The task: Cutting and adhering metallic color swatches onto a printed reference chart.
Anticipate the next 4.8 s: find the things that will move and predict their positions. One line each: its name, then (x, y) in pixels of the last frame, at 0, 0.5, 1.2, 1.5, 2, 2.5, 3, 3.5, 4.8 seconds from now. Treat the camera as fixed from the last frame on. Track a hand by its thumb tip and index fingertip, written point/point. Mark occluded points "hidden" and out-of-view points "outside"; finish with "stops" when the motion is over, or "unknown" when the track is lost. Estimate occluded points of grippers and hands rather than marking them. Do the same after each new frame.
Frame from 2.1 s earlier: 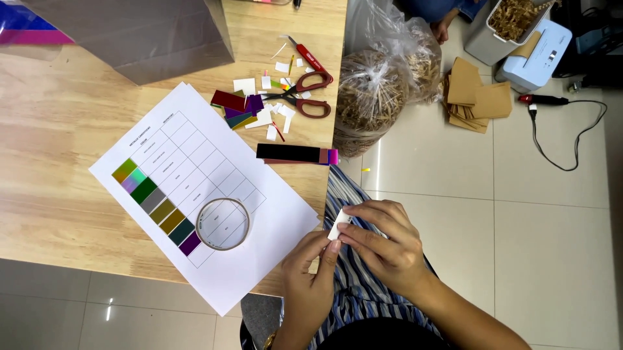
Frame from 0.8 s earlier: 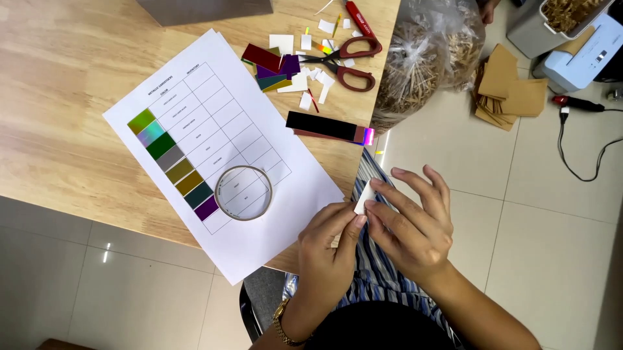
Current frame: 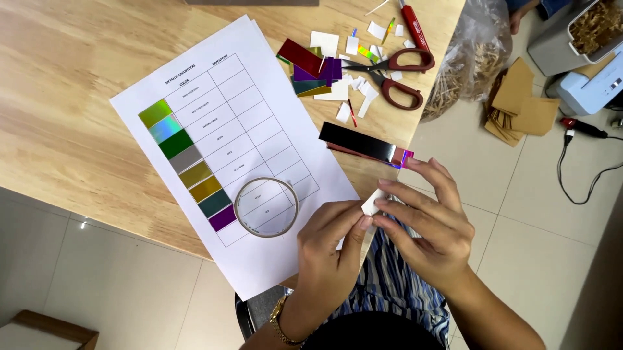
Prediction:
small red metallic swatch with white back: (374, 202) (371, 204) (282, 206) (299, 237) (345, 222) (282, 245) (218, 242) (219, 238) (221, 237)
roll of double-sided tape: (266, 207) (266, 207) (266, 207) (266, 207) (264, 213) (195, 144) stops
left hand: (364, 217)/(370, 212) (368, 218)/(369, 218) (273, 226)/(280, 214) (288, 248)/(291, 235) (294, 240)/(223, 191) (234, 168)/(151, 124) (216, 254)/(210, 246) (211, 252)/(211, 249) (220, 251)/(219, 244)
right hand: (375, 215)/(379, 206) (379, 211)/(379, 211) (343, 65)/(342, 69) (310, 233)/(301, 226) (357, 228)/(348, 218) (295, 255)/(286, 244) (228, 244)/(221, 244) (231, 237)/(221, 240) (233, 233)/(218, 240)

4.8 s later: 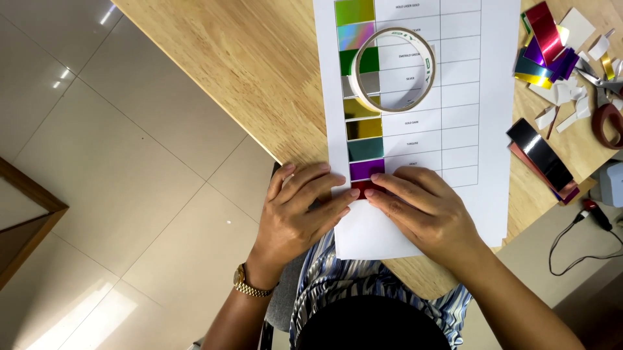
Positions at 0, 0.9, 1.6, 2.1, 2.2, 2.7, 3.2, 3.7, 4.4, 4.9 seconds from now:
small red metallic swatch with white back: (366, 190) (365, 200) (365, 200) (309, 208) (312, 211) (306, 227) (172, 32) outside stops
roll of double-sided tape: (392, 71) (392, 71) (612, 246) (615, 266) (602, 263) (606, 263) outside (616, 283) (451, 270) (454, 283)
printed chart with a column of color swatches: (417, 115) (417, 115) (425, 151) (401, 184) (410, 196) (432, 249) outside (511, 10) stops
printed sheet with a short blank table: hidden hidden hidden hidden hidden (430, 240) (430, 240) (425, 205) (436, 204) (468, 233)
left hand: (349, 203)/(357, 196) (377, 250)/(374, 213) (360, 256)/(321, 218) (286, 252)/(272, 225) (279, 250)/(282, 222) (252, 253)/(269, 249) (126, 75)/(143, 59) (382, 208)/(391, 174) (396, 239)/(392, 202) (435, 292)/(458, 281)
right hand: (380, 192)/(365, 192) (396, 177)/(389, 153) (583, 287)/(586, 282) (582, 288)/(582, 289) (574, 287)/(574, 287) (571, 285)/(575, 285) (590, 293)/(585, 293) (578, 299)/(575, 299) (456, 292)/(454, 284) (564, 186)/(558, 209)

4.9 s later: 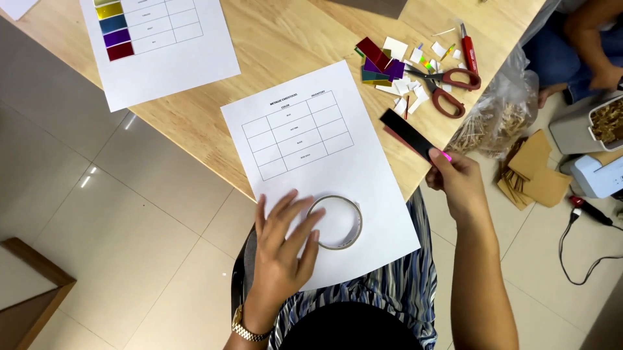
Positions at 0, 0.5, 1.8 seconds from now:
bunch of long metallic strips: (414, 137) (391, 203) (416, 205)
left hand: (315, 228)/(323, 211) (397, 211)/(407, 180) (402, 200)/(404, 185)
right hand: (433, 149)/(437, 168) (416, 232)/(411, 246) (421, 217)/(428, 212)

